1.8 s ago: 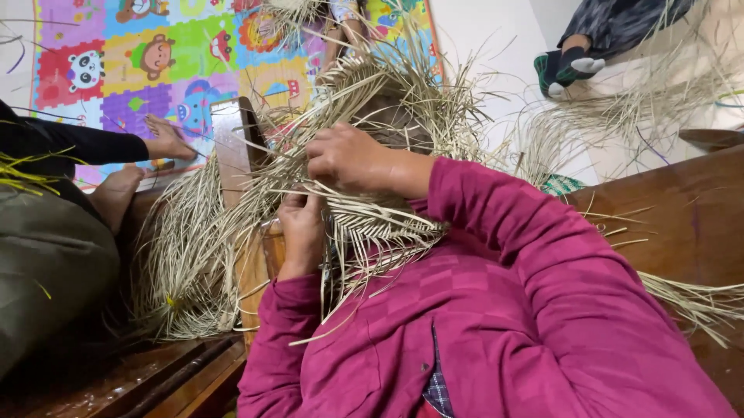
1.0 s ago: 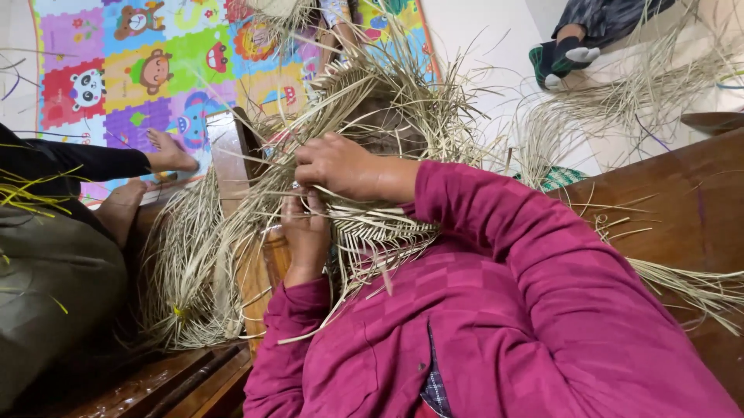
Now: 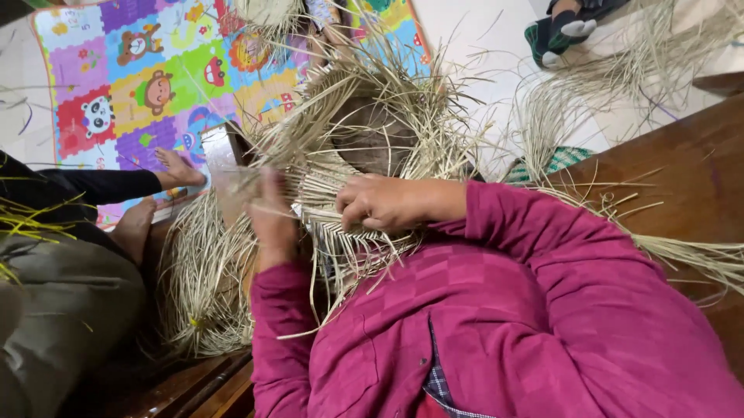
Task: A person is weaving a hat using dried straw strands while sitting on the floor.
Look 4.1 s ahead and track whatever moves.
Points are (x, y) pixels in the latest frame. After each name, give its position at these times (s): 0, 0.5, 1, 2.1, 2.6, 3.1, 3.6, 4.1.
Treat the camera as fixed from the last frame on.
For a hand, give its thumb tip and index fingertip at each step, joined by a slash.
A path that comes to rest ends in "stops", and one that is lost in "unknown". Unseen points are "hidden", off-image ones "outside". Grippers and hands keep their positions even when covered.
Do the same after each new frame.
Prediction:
left hand: (274, 160)/(281, 164) (310, 175)/(304, 181) (315, 170)/(316, 189) (310, 168)/(321, 184) (288, 169)/(301, 190) (298, 219)/(291, 215) (346, 181)/(351, 176) (338, 179)/(344, 185)
right hand: (364, 220)/(349, 227) (377, 217)/(359, 220) (531, 132)/(518, 129) (311, 165)/(323, 160) (362, 182)/(357, 171) (358, 177)/(363, 171) (383, 161)/(387, 168) (446, 126)/(451, 131)

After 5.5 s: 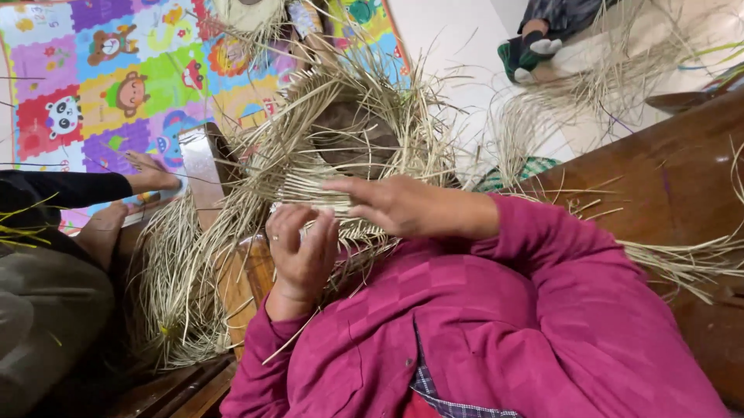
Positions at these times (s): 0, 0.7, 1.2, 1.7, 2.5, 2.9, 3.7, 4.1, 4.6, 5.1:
partly woven straw hat: (355, 160) (349, 162) (352, 159) (352, 159) (326, 162) (335, 161) (351, 165) (349, 162) (343, 165) (341, 166)
left hand: (335, 217)/(333, 209) (318, 216)/(318, 214) (278, 294)/(272, 303) (259, 281)/(258, 281) (238, 282)/(244, 276) (272, 220)/(275, 218) (286, 197)/(292, 204) stops
right hand: (357, 207)/(322, 180) (327, 215)/(317, 206) unknown

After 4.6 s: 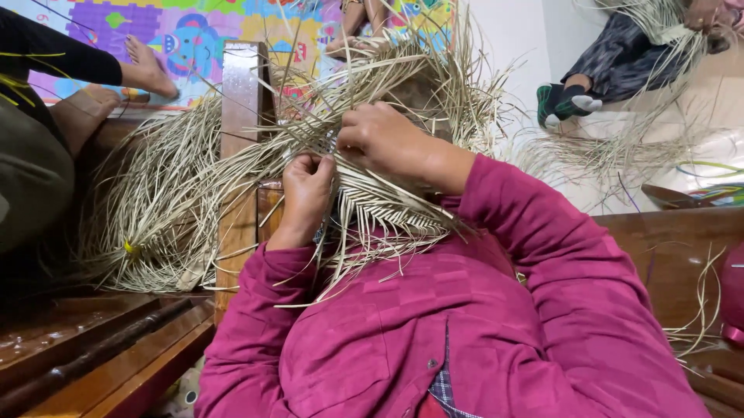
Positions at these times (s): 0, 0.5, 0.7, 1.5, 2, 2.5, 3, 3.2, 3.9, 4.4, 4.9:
right hand: (344, 156)/(349, 148) (329, 150)/(333, 151) (328, 154)/(334, 152) (334, 158)/(333, 148) (345, 165)/(340, 160) (344, 166)/(332, 156) (333, 158)/(327, 151) (323, 140)/(323, 135) (341, 159)/(350, 159) (318, 136)/(321, 135) (353, 166)/(359, 173)

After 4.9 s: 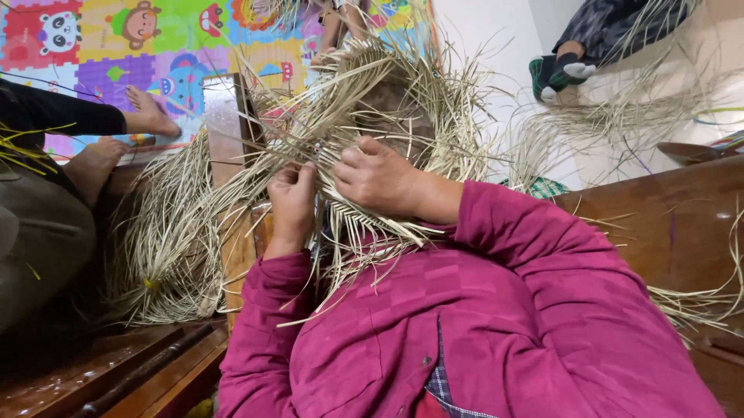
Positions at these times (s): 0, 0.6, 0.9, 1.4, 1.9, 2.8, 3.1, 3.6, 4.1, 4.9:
left hand: (315, 164)/(318, 176) (318, 162)/(323, 174) (318, 161)/(321, 170) (314, 155)/(320, 171) (325, 173)/(323, 175) (316, 181)/(323, 182) (315, 181)/(321, 183) (317, 181)/(319, 183) (314, 176)/(319, 178) (319, 173)/(318, 179)
right hand: (334, 176)/(341, 181) (518, 171)/(517, 168) (667, 53)/(659, 55) (411, 166)/(399, 164) (330, 171)/(340, 162) (338, 181)/(335, 164) (325, 175)/(327, 170) (316, 175)/(316, 169) (319, 181)/(324, 181) (337, 181)/(347, 162)

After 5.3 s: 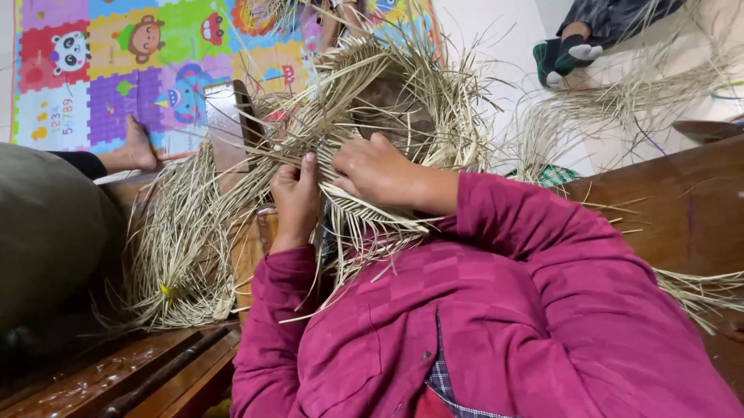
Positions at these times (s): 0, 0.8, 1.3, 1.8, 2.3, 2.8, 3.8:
partly woven straw hat: (381, 149) (391, 136) (403, 138) (401, 143) (404, 134) (393, 143) (378, 144)
left hand: (310, 155)/(314, 175) (306, 180)/(303, 177) (405, 187)/(411, 181) (395, 179)/(397, 180) (396, 185)/(397, 184) (401, 200)/(406, 191) (326, 143)/(314, 166)
right hand: (337, 183)/(340, 167) (418, 178)/(414, 177) (432, 178)/(429, 183) (450, 164)/(446, 171) (531, 84)/(528, 76) (711, 169)/(716, 171) (344, 157)/(344, 144)

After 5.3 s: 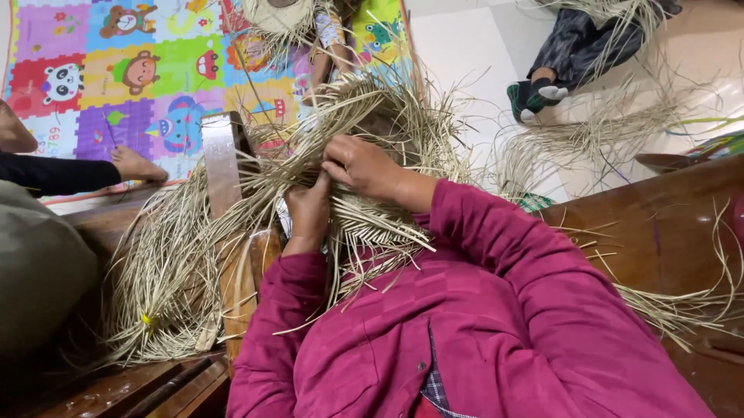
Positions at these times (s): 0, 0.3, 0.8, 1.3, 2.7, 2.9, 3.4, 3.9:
partly woven straw hat: (372, 172) (383, 178) (384, 180) (371, 179) (379, 189) (382, 190) (382, 187) (380, 184)
left hand: (337, 167)/(333, 175) (338, 167)/(334, 181) (336, 169)/(327, 182) (312, 172)/(325, 182) (319, 209)/(319, 214) (318, 213)/(319, 217) (312, 211)/(318, 219) (315, 207)/(319, 213)
right hand: (325, 167)/(329, 161) (301, 221)/(298, 216) (295, 319)/(295, 305) (328, 175)/(319, 169) (307, 253)/(300, 256) (305, 255)/(300, 258) (394, 150)/(386, 141) (406, 148)/(410, 142)

